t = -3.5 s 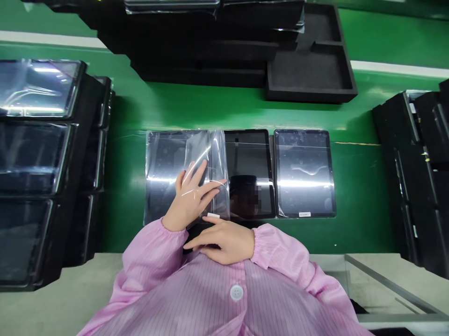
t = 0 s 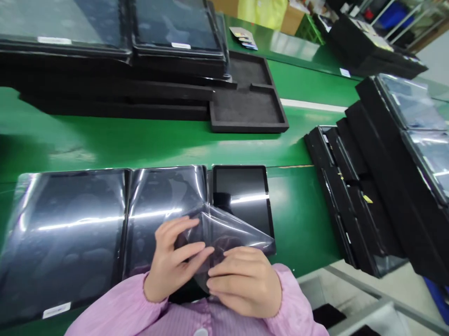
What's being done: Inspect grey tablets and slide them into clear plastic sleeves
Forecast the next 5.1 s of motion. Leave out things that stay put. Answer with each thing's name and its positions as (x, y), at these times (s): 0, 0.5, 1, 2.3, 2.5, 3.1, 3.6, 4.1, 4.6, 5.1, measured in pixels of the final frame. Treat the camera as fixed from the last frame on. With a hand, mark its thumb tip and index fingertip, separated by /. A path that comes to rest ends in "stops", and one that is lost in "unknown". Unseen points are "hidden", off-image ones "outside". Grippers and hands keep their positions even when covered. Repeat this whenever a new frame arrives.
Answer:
grey tablet: (242, 210) (242, 210) (242, 210) (232, 230) (209, 235) (165, 269) (200, 255) (179, 221) (177, 221) (185, 195)
grey tablet: (67, 243) (67, 243) (67, 243) (41, 260) outside (41, 235) (132, 247) (167, 235) (165, 236) (175, 158)
grey tablet: (167, 217) (167, 217) (167, 217) (167, 217) (167, 217) (167, 217) (167, 217) (178, 235) (177, 235) (191, 135)
clear plastic sleeve: (224, 238) (223, 238) (198, 238) (231, 234) (205, 242) (137, 304) (190, 270) (165, 235) (161, 236) (159, 220)
left hand: (201, 237)/(202, 244) (190, 227)/(183, 221) (212, 231)/(196, 198) outside/(7, 280) outside outside/(105, 304) (104, 263)/(122, 227) (142, 223)/(145, 215) (148, 222)/(133, 217) (117, 254)/(95, 212)
right hand: (213, 291)/(207, 293) (269, 247)/(263, 237) (219, 311)/(205, 309) (261, 250)/(273, 234) (236, 251)/(251, 237) (215, 234)/(220, 234) (207, 244)/(215, 223) (199, 205)/(205, 222) (190, 209)/(203, 200) (186, 207)/(206, 196)

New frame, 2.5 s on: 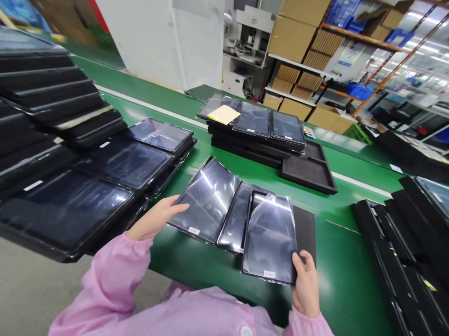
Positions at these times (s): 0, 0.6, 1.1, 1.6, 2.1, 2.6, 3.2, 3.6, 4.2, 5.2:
grey tablet: (269, 236) (252, 234) (263, 245) (249, 220) (250, 218) (275, 198) (270, 212) (274, 182) (276, 192) (287, 189)
grey tablet: (206, 200) (241, 186) (236, 216) (243, 224) (244, 222) (286, 178) (278, 198) (284, 183) (287, 192) (296, 190)
grey tablet: (236, 219) (236, 219) (236, 219) (241, 231) (243, 230) (289, 172) (282, 193) (290, 183) (293, 193) (303, 192)
clear plastic sleeve: (269, 236) (252, 234) (263, 245) (249, 220) (250, 218) (275, 199) hidden hidden hidden hidden
left hand: (194, 205)/(189, 206) (227, 237)/(230, 231) (229, 215)/(229, 205) (240, 207)/(236, 206) (247, 206)/(238, 202) (255, 205)/(245, 188) (241, 187)/(248, 188) (270, 139)/(270, 156) (282, 146)/(285, 164) unknown
right hand: (292, 251)/(298, 256) (286, 227)/(278, 238) (280, 230)/(275, 229) (267, 214)/(266, 228) (263, 213)/(267, 214) (280, 201)/(283, 205) (282, 216)/(286, 207) (267, 199)/(280, 186) (297, 212)/(299, 181) (267, 203)/(312, 179)

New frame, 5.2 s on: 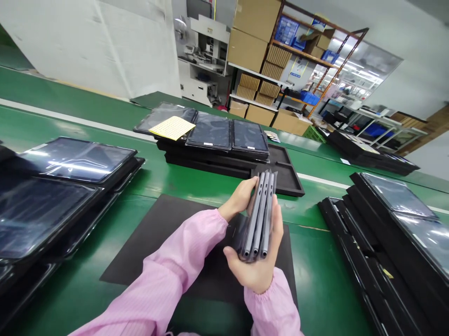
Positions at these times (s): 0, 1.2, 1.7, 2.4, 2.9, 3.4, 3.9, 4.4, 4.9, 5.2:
grey tablet: (249, 218) (244, 227) (240, 232) (241, 234) (240, 237) (241, 239) (241, 241) stops
grey tablet: (261, 215) (257, 222) (254, 228) (254, 231) (253, 235) (254, 236) (255, 240) stops
grey tablet: (269, 215) (264, 222) (261, 229) (262, 233) (261, 237) (262, 238) stops
right hand: (226, 243)/(274, 204) (272, 263)/(257, 230) (271, 261)/(260, 245) (270, 265)/(260, 249) (269, 270)/(259, 253) (269, 271)/(261, 254) (268, 278)/(264, 258) (251, 288)/(260, 255) (244, 291)/(258, 252) (240, 291)/(260, 250)

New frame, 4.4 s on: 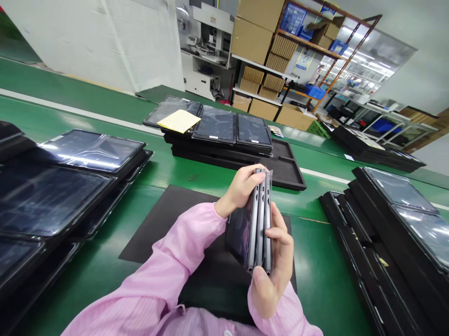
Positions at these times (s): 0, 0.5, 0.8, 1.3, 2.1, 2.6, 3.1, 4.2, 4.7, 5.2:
grey tablet: (248, 224) (246, 226) (246, 226) (247, 235) (247, 256) (247, 263) (249, 258) (244, 270) (245, 269) (243, 272)
grey tablet: (260, 222) (259, 224) (258, 224) (261, 232) (261, 260) (261, 266) (265, 261) (257, 271) (258, 269) (256, 273)
grey tablet: (268, 223) (267, 224) (266, 225) (269, 234) (270, 262) (271, 269) (274, 264) (267, 273) (268, 271) (266, 275)
left hand: (266, 174)/(266, 180) (266, 174)/(266, 180) (266, 174)/(266, 181) (269, 169)/(270, 187) (275, 198)/(281, 206) (277, 204)/(288, 210) (280, 192)/(280, 205) (276, 201)/(279, 226) (274, 201)/(279, 225) (271, 229)/(285, 229)
right hand: (256, 261)/(263, 234) (249, 264)/(262, 232) (245, 265)/(263, 231) (268, 293)/(281, 235) (274, 257)/(288, 218) (280, 262)/(287, 219) (281, 253)/(291, 217) (278, 277)/(289, 231) (278, 273)/(288, 231) (277, 272)/(288, 231)

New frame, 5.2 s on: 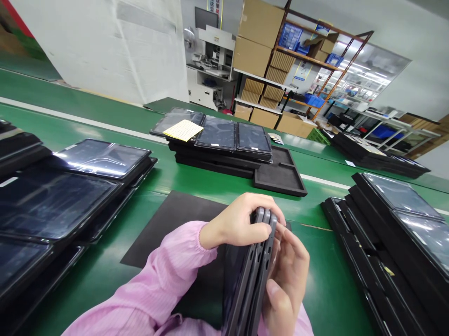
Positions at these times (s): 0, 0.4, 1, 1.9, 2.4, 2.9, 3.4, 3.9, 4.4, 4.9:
grey tablet: (240, 273) (243, 271) (252, 247) (258, 232) (269, 234) (263, 230) (264, 232) (265, 238) (264, 243) (264, 244)
grey tablet: (253, 274) (257, 272) (266, 245) (274, 227) (291, 231) (284, 230) (285, 233) (285, 239) (282, 246) (282, 247)
grey tablet: (263, 276) (266, 273) (273, 247) (282, 226) (298, 231) (292, 230) (294, 234) (293, 239) (291, 246) (291, 247)
left hand: (268, 231)/(281, 232) (277, 188)/(283, 218) (275, 177)/(278, 198) (264, 175)/(268, 187) (280, 182)/(271, 197) (273, 180)/(260, 193) (274, 182)/(260, 194) (274, 185)/(261, 198) (272, 189)/(261, 201) (272, 190)/(262, 201)
right hand: (273, 274)/(284, 234) (275, 261)/(285, 225) (279, 253)/(285, 209) (253, 252)/(277, 230) (261, 246)/(287, 250) (271, 255)/(312, 241) (274, 260)/(275, 255) (273, 267)/(275, 264) (266, 273)/(288, 261) (267, 274)/(274, 271)

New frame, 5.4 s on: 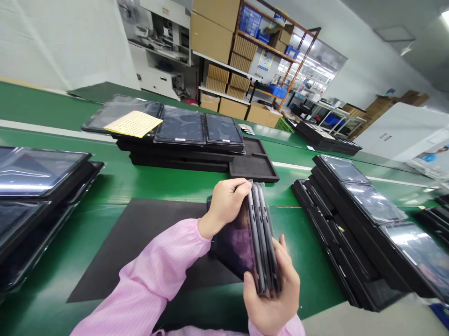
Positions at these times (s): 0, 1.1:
grey tablet: (243, 239) (237, 256)
grey tablet: (262, 238) (258, 261)
grey tablet: (270, 237) (266, 259)
right hand: (250, 266)/(270, 252) (245, 296)/(267, 249)

